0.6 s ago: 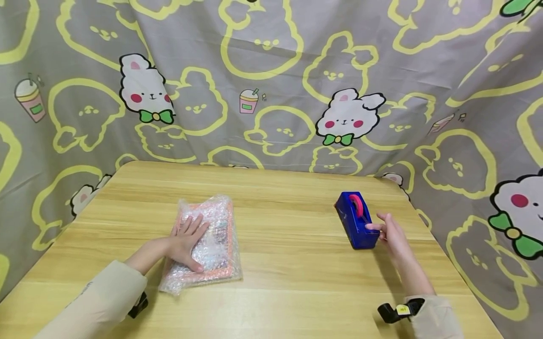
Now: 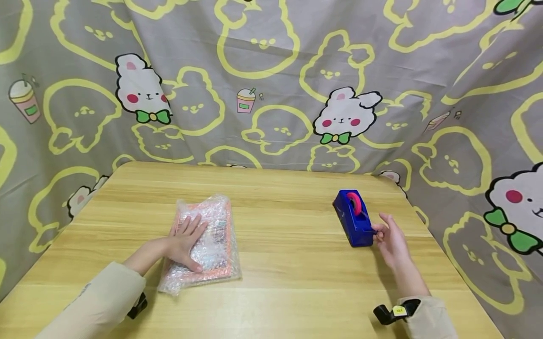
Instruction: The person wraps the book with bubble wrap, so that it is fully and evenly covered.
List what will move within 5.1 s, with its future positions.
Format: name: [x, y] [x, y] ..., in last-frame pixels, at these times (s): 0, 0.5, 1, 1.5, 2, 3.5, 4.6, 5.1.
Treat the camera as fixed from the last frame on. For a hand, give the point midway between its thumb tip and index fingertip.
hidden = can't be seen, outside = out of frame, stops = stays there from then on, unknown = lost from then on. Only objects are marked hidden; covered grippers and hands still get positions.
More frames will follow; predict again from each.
strip of clear tape: [369, 224] [369, 225] [369, 228] [370, 228] hidden [224, 218] [209, 231] [209, 230]
right hand: [386, 215] [379, 226] [376, 231] [376, 231] unknown

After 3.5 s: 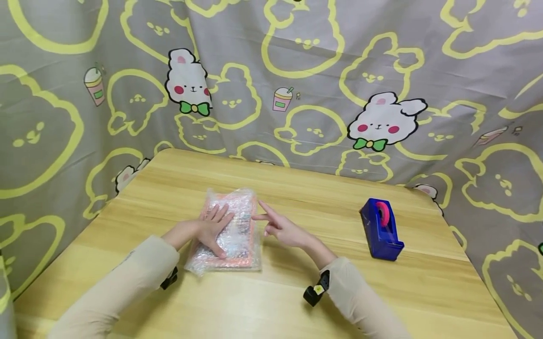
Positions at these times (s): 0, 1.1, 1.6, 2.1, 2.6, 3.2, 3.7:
strip of clear tape: [254, 212] [238, 222] stops
right hand: [262, 215] [236, 225] [238, 225] [241, 225] [242, 227] stops

